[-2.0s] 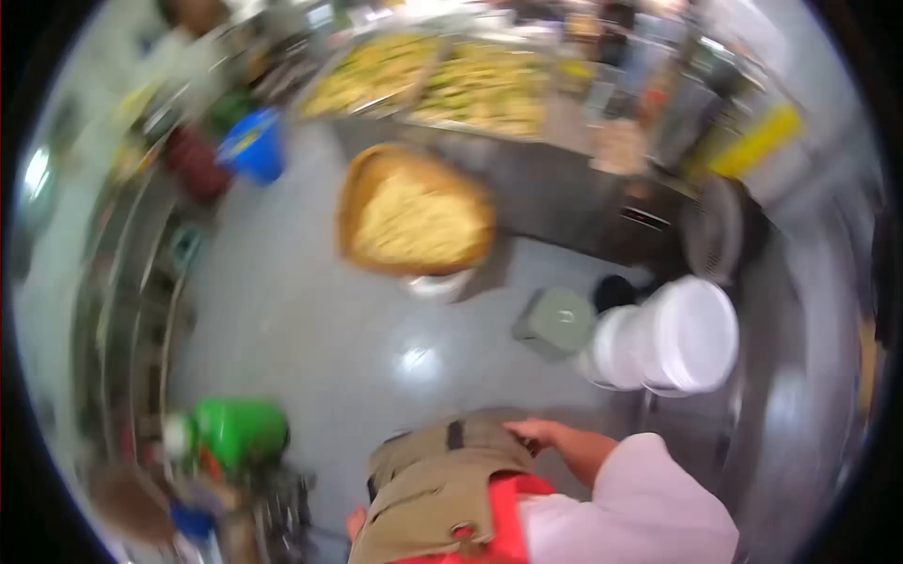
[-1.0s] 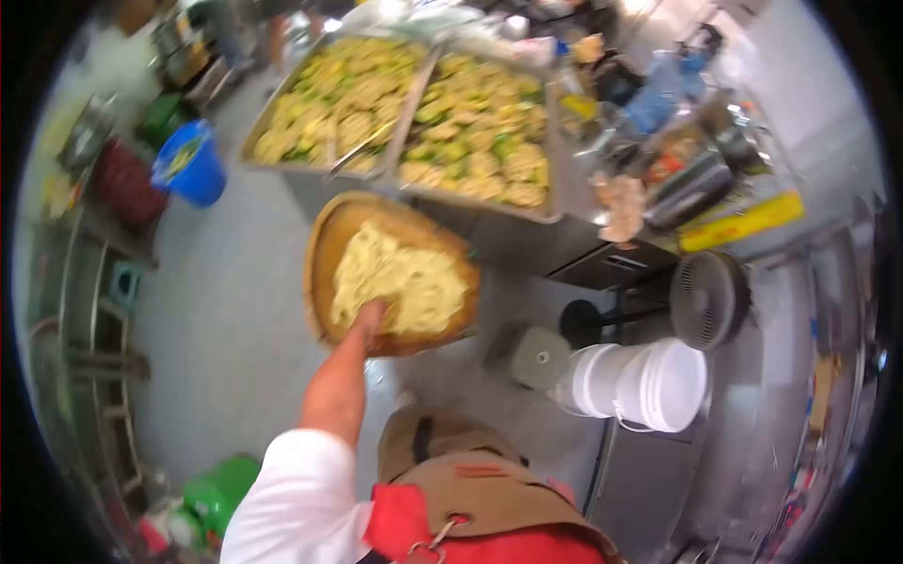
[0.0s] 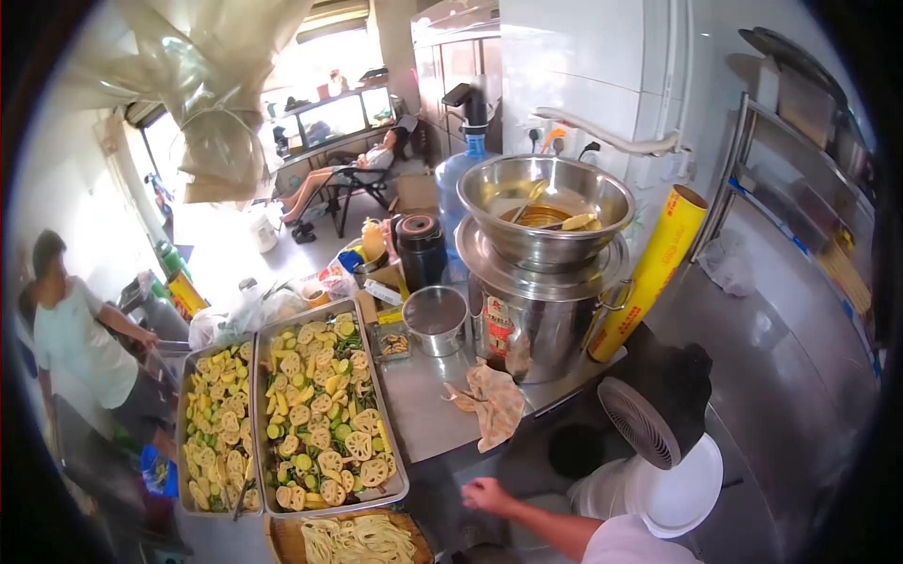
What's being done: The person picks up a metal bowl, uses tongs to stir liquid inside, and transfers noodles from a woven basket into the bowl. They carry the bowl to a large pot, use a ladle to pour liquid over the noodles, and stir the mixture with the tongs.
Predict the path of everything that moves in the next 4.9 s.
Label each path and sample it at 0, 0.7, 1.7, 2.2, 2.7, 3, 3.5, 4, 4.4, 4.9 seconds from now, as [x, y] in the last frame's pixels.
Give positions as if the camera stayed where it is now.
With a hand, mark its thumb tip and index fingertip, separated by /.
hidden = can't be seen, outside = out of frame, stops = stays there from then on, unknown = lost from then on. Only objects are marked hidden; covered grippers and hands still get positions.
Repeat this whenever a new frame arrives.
stainless steel mixing bowl: [545, 209] [546, 204] [523, 188] [380, 452] [377, 522] [388, 530] outside outside outside outside
metal tongs with yellow tips: [543, 211] [543, 211] [512, 206] [351, 487] [353, 542] [368, 547] outside outside outside outside
left hand: [331, 549]/[338, 556] outside outside outside/[286, 563] outside outside outside outside outside outside
right hand: [463, 487]/[462, 490] [603, 223]/[631, 223] [590, 250]/[577, 256] [455, 523]/[440, 508] [447, 537]/[441, 528] [434, 547]/[434, 536] outside outside outside outside

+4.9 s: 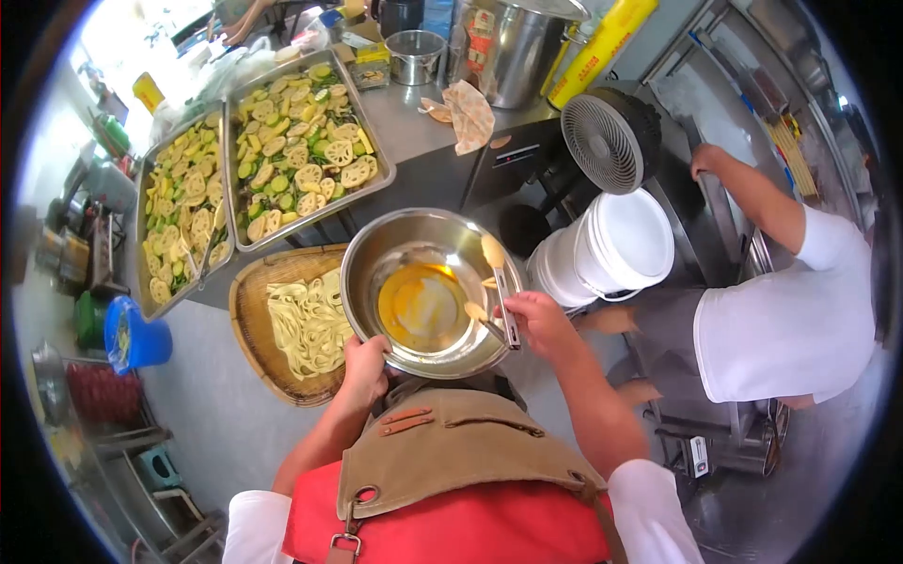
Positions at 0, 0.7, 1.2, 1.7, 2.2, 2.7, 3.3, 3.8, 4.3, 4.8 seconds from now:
stainless steel mixing bowl: [430, 293] [457, 252] [454, 279] [508, 276] [641, 277] [653, 252] stops
metal tongs with yellow tips: [495, 303] [554, 275] [536, 296] [576, 270] [695, 305] [704, 295] [703, 281] [696, 273] stops
left hand: [388, 346]/[387, 327] [416, 303]/[413, 290] [427, 322]/[421, 313] [471, 296]/[467, 287] [613, 265]/[612, 265] [649, 269]/[639, 264] [659, 268]/[649, 272] [694, 275]/[687, 290] stops
right hand: [510, 299]/[501, 305] [580, 268]/[569, 272] [545, 294]/[536, 297] [590, 275]/[581, 277] [713, 314]/[703, 311] [715, 296]/[710, 294] [713, 281]/[708, 280] [703, 278]/[697, 275] [705, 283]/[695, 284] [703, 273]/[690, 266]

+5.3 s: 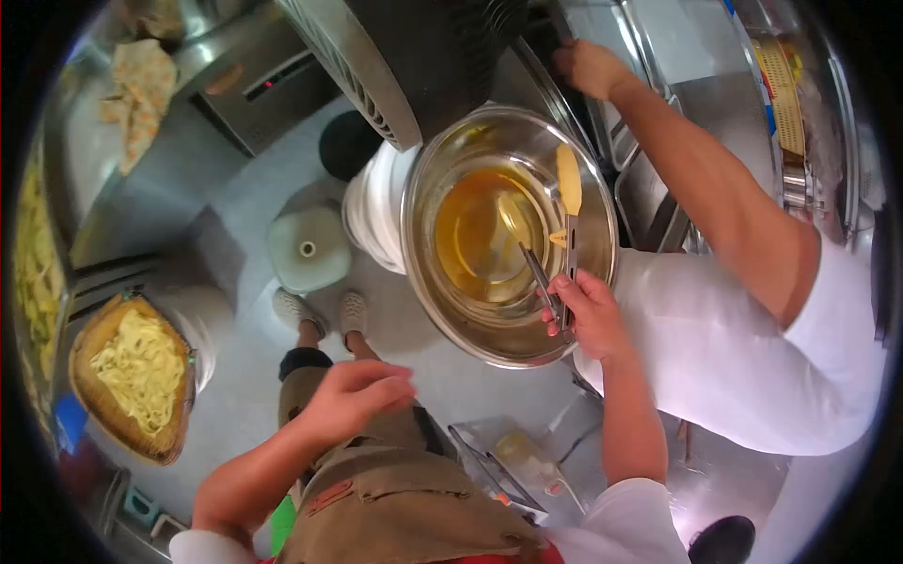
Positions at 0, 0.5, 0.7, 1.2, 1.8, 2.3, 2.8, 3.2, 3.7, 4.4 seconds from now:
metal tongs with yellow tips: [552, 243] [541, 226] [548, 219] [562, 223] [559, 215] [586, 239] [627, 341] [594, 381] [588, 389] [595, 328]
left hand: [400, 382]/[410, 380] [330, 374]/[341, 371] [333, 378]/[343, 375] [344, 382]/[351, 380] [336, 385]/[343, 382] [334, 382]/[341, 380] [387, 353]/[387, 351] [688, 298]/[698, 269] [702, 303]/[697, 293] [489, 338]/[481, 342]
right hand: [561, 276]/[553, 290] [548, 251]/[544, 267] [552, 247]/[547, 261] [563, 255]/[555, 268] [555, 250]/[547, 258] [571, 288]/[564, 283] [587, 402]/[595, 397] [581, 431]/[591, 424] [586, 435]/[599, 427] [589, 357]/[568, 360]

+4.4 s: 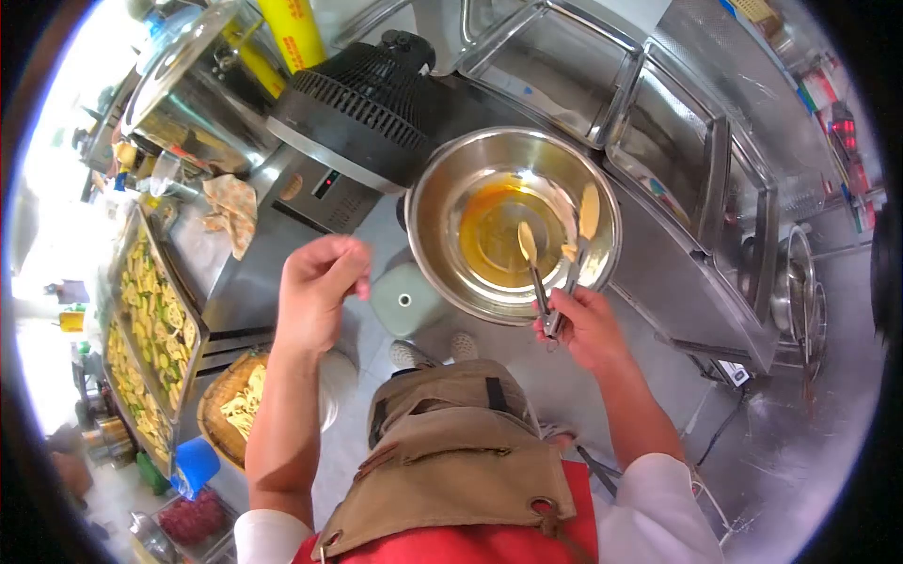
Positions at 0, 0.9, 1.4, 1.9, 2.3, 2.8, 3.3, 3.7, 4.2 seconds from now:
metal tongs with yellow tips: [557, 265] [550, 208] [567, 205] [544, 201] [543, 191] [527, 195] [523, 205] [529, 206] [549, 198]
left hand: [362, 250]/[367, 257] [329, 392]/[337, 392] [340, 402]/[344, 406] [345, 406]/[348, 409] [339, 413]/[343, 417] [335, 419]/[339, 423] [336, 420]/[339, 424] [335, 424]/[341, 426] [300, 482]/[302, 480]
right hand: [559, 291]/[547, 301] [592, 231]/[605, 239] [607, 192]/[625, 200] [580, 175]/[590, 156] [576, 157]/[583, 137] [552, 157]/[565, 132] [551, 171]/[569, 127] [561, 169]/[560, 161] [584, 174]/[583, 168]

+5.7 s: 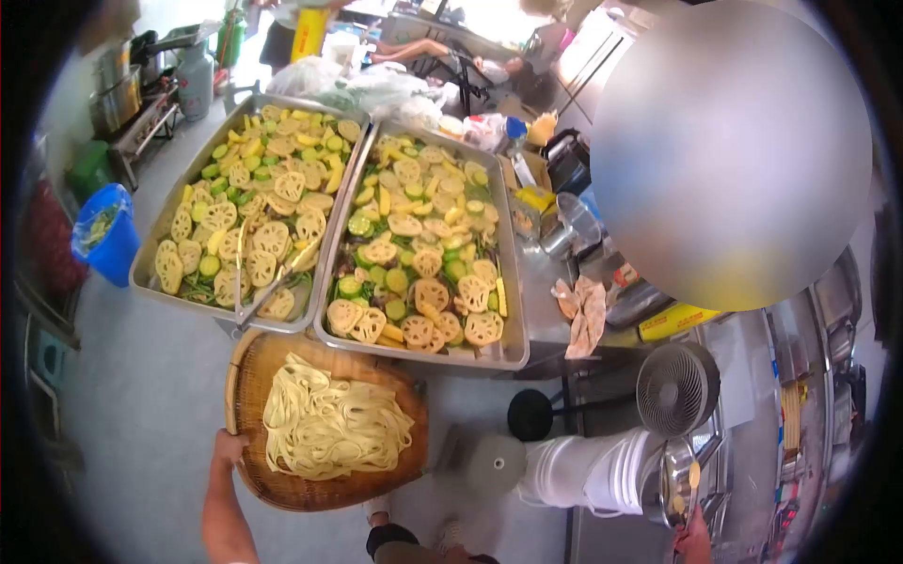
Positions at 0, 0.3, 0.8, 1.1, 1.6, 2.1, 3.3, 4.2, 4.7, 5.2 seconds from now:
metal tongs with yellow tips: [686, 501] [687, 489] [685, 491] [678, 496] [699, 503] [653, 517] [657, 514] [637, 493] [660, 503] [621, 526]
woven bamboo basket: [327, 419] [329, 418] [354, 480] [453, 528] [642, 554] outside [693, 523] outside [179, 426] [176, 408]
pile of flat pale noodles: [336, 422] [335, 423] [347, 467] [394, 493] [542, 511] [526, 510] [576, 499] stops
left hand: [245, 440]/[246, 435] [246, 446]/[247, 446] [285, 530]/[285, 519] outside outside unknown
right hand: [699, 502]/[683, 517] [699, 494]/[684, 512] [691, 497]/[678, 507] [682, 508]/[673, 519] [695, 521]/[689, 526] [637, 536]/[620, 540] [647, 537]/[639, 532] [633, 519]/[631, 514] [652, 517]/[642, 529] [603, 556]/[612, 552]

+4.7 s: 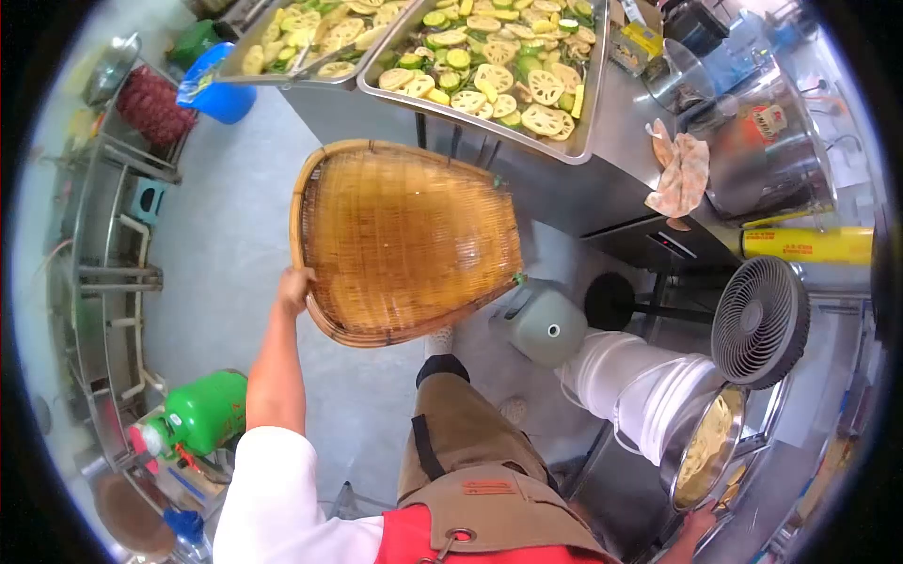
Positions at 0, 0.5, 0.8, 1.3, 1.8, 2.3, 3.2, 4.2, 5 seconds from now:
stainless steel mixing bowl: [704, 447] [704, 447] [704, 447] [704, 447] [702, 442] [705, 443] [703, 460] [623, 424] [702, 385]
metal tongs with yellow tips: [727, 491] [707, 488] [703, 484] [698, 483] [708, 457] [714, 472] [710, 487] [621, 487] [737, 380]
woven bamboo basket: [404, 243] [395, 224] [389, 219] stops
pile of flat pale noodles: [704, 450] [704, 450] [704, 450] [704, 450] [708, 440] [709, 437] [703, 452] [605, 421] [666, 354]
left hand: [315, 274]/[317, 270] [317, 224]/[321, 229] [297, 228]/[275, 229] [665, 442]/[649, 432] [692, 440]/[679, 437] [691, 441]/[681, 441] [689, 467]/[684, 455] [551, 462]/[564, 441] [625, 456]/[630, 430]
right hand: [716, 499]/[702, 506] [683, 507]/[688, 508] [692, 498]/[685, 507] [693, 502]/[689, 503] [702, 478]/[697, 483] [709, 489]/[703, 496] [696, 516]/[693, 514] [627, 518]/[640, 505] [741, 415]/[736, 407]

